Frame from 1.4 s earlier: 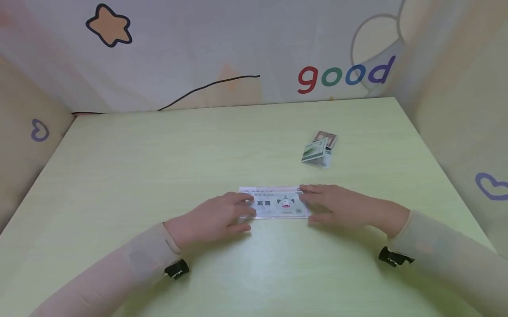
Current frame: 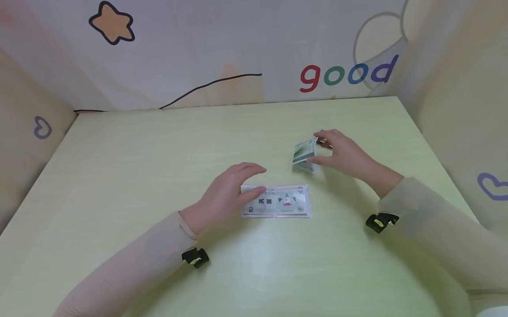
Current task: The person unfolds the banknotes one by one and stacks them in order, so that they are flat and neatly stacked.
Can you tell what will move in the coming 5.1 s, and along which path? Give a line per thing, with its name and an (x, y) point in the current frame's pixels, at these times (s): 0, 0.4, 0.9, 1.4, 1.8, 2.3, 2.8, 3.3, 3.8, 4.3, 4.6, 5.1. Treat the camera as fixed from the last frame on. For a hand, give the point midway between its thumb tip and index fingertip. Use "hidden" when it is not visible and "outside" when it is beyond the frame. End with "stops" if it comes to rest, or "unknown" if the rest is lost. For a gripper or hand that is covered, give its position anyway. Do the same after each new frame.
green toy banknote: (305, 153) (289, 161) (274, 165) (275, 163) (275, 172) (273, 177) (275, 190) (276, 202) stops
left hand: (267, 180) (278, 164) (282, 161) (279, 155) (272, 153) (264, 180) (267, 193) (266, 204) (253, 213) (250, 218) stops
right hand: (310, 150) (296, 157) (284, 162) (276, 179) (279, 179) (282, 179) (286, 186) (292, 203) (294, 207) stops

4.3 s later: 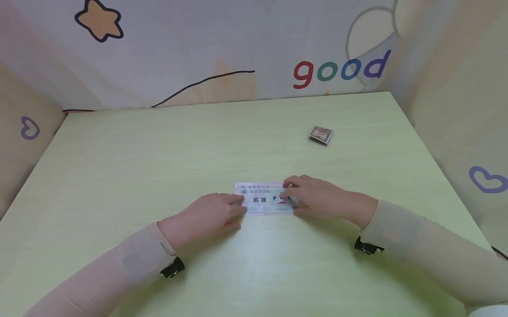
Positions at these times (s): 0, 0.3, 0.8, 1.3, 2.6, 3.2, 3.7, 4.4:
brown toy banknote: (321, 135) (321, 135) (321, 135) (321, 135) (320, 136) (313, 137) (287, 159) (269, 173)
left hand: (245, 216) (245, 216) (246, 220) (247, 220) (251, 206) (251, 191) (260, 166) (265, 162)
right hand: (288, 204) (290, 203) (291, 203) (307, 170) (324, 135) (319, 129) (294, 149) (278, 165)

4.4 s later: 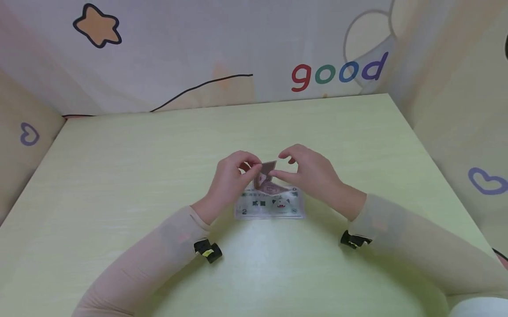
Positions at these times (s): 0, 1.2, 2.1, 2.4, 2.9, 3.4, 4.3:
brown toy banknote: (268, 177) (269, 174) (267, 197) (267, 201) stops
left hand: (263, 165) (254, 166) (257, 197) (256, 201) (259, 212) (260, 221) (260, 221)
right hand: (277, 168) (282, 178) (280, 196) (280, 202) (279, 203) (287, 214) (289, 215)

